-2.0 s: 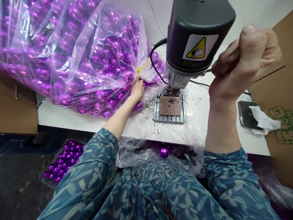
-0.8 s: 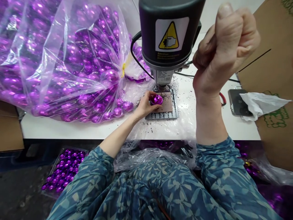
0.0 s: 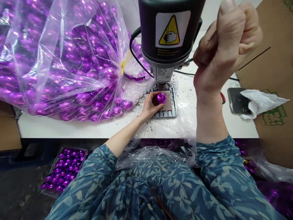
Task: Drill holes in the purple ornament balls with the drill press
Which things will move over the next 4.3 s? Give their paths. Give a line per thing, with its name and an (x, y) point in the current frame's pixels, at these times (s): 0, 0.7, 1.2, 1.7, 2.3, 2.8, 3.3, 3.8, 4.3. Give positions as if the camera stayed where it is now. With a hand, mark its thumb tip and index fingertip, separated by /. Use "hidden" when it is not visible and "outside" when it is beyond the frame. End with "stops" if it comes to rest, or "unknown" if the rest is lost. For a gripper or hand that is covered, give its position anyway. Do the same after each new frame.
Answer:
drill press feed lever: (190, 61) (188, 67) (188, 68) (190, 59) (190, 55) (191, 56) (190, 57) stops
purple ornament ball: (161, 98) (161, 98) (161, 98) (160, 99) (170, 155) stops
purple ornament ball: hidden hidden hidden hidden hidden hidden (151, 92) (157, 96) (161, 98)
left hand: (164, 104)/(159, 93) (164, 104)/(159, 93) (165, 104)/(160, 93) (164, 104)/(158, 94) (136, 82)/(139, 80) unknown
right hand: (248, 3)/(215, 43) (217, 55)/(202, 82) (201, 77)/(199, 92) outside/(214, 53) outside/(223, 38) outside/(223, 36) outside/(221, 33) outside/(226, 30) outside/(225, 33)

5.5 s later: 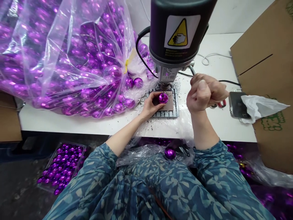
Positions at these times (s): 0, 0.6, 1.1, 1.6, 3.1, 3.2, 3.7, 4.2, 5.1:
drill press feed lever: (192, 71) (196, 61) hidden hidden (197, 63) (197, 63) (197, 62) (197, 63) (192, 70)
purple ornament ball: (170, 153) (170, 153) (170, 153) (164, 144) hidden hidden hidden hidden hidden
purple ornament ball: (163, 98) (169, 131) hidden hidden hidden hidden hidden hidden hidden
purple ornament ball: (138, 82) (138, 82) (138, 82) (138, 82) (155, 97) (156, 96) (163, 98) stops
left hand: (166, 104)/(161, 94) (171, 137)/(172, 127) (159, 151)/(166, 149) (166, 152)/(166, 138) (152, 95)/(151, 88) (156, 96)/(153, 89) (162, 102)/(161, 92) (166, 103)/(160, 94) (165, 103)/(160, 95)
right hand: (199, 84)/(197, 96) (237, 0)/(228, 40) unknown

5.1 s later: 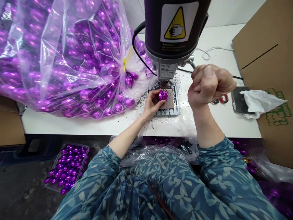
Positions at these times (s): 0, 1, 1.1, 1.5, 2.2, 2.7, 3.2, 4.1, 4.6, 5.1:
drill press feed lever: (192, 65) (195, 53) (194, 52) (195, 53) (196, 56) (196, 56) (194, 59) (192, 66) (194, 55) (194, 53)
purple ornament ball: (163, 96) (161, 150) (161, 150) hidden hidden hidden hidden hidden hidden hidden
purple ornament ball: hidden hidden hidden (132, 77) (155, 93) (164, 95) (163, 95) (163, 95) (162, 115) (161, 147)
left hand: (166, 101)/(160, 93) (155, 116)/(157, 111) (141, 90)/(145, 88) (135, 82)/(135, 77) (154, 93)/(152, 89) (164, 100)/(160, 91) (166, 101)/(162, 92) (165, 101)/(161, 92) (168, 122)/(167, 113) (133, 79)/(137, 76)
right hand: (207, 68)/(201, 86) outside/(224, 31) outside/(225, 32) outside/(226, 33) unknown

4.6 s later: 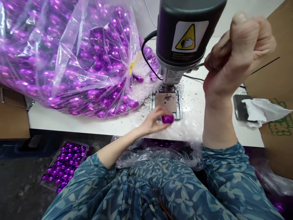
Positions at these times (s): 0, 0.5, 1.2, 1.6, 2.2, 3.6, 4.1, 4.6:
drill press feed lever: (201, 65) (201, 63) (202, 64) (203, 66) (204, 66) (198, 72) (202, 65) (202, 64)
purple ornament ball: (168, 119) (165, 149) hidden hidden hidden hidden hidden hidden
purple ornament ball: hidden hidden (146, 86) (159, 101) (167, 100) (168, 99) (166, 113) (165, 148)
left hand: (171, 126)/(170, 117) (138, 82)/(142, 80) (150, 91)/(144, 80) (160, 105)/(156, 95) (166, 105)/(164, 95) (170, 106)/(165, 96) (168, 123)/(164, 113) (144, 81)/(146, 79)
right hand: (265, 10)/(231, 51) outside/(228, 53) (270, 15)/(228, 55) (268, 19)/(230, 57) (268, 20)/(229, 57) (206, 85)/(205, 98) (252, 14)/(225, 58) (248, 22)/(225, 59)

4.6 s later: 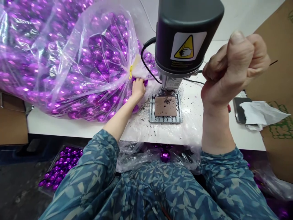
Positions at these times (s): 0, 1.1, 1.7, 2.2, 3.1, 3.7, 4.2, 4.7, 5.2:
drill press feed lever: (200, 71) (201, 74) (200, 76) (198, 77) (201, 68) (201, 67) (201, 67) (201, 67) (202, 70)
purple ornament ball: hidden (162, 101) (166, 104) (166, 103) (164, 124) hidden hidden hidden hidden
purple ornament ball: hidden hidden hidden hidden hidden hidden (141, 86) (156, 106) (160, 99)
left hand: (144, 85)/(145, 83) (164, 105)/(159, 97) (168, 110)/(165, 99) (169, 110)/(165, 99) (167, 131)/(167, 120) (144, 85)/(142, 82) (145, 86)/(144, 80) (153, 101)/(155, 100) (161, 102)/(157, 94)
right hand: (245, 33)/(223, 67) (262, 42)/(224, 70) (253, 57)/(219, 81) (219, 78)/(209, 96) (230, 7)/(230, 43) (234, 1)/(231, 48) unknown

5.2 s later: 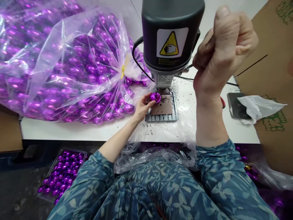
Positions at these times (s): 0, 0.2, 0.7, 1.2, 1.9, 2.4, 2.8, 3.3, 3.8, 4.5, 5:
drill press feed lever: (190, 66) (191, 66) (190, 67) (187, 72) (187, 75) (188, 71) stops
purple ornament ball: (155, 98) (159, 99) (162, 102) (162, 102) (162, 102) (161, 103) (160, 147) hidden hidden hidden hidden
purple ornament ball: hidden hidden hidden hidden hidden hidden hidden hidden (135, 83) (148, 99) (157, 98)
left hand: (156, 100)/(153, 93) (160, 102)/(156, 95) (164, 108)/(161, 97) (164, 108)/(160, 97) (164, 108)/(160, 98) (163, 108)/(158, 99) (165, 161)/(165, 145) (134, 81)/(136, 79) (140, 89)/(136, 79) (147, 97)/(146, 94) (159, 102)/(153, 95)

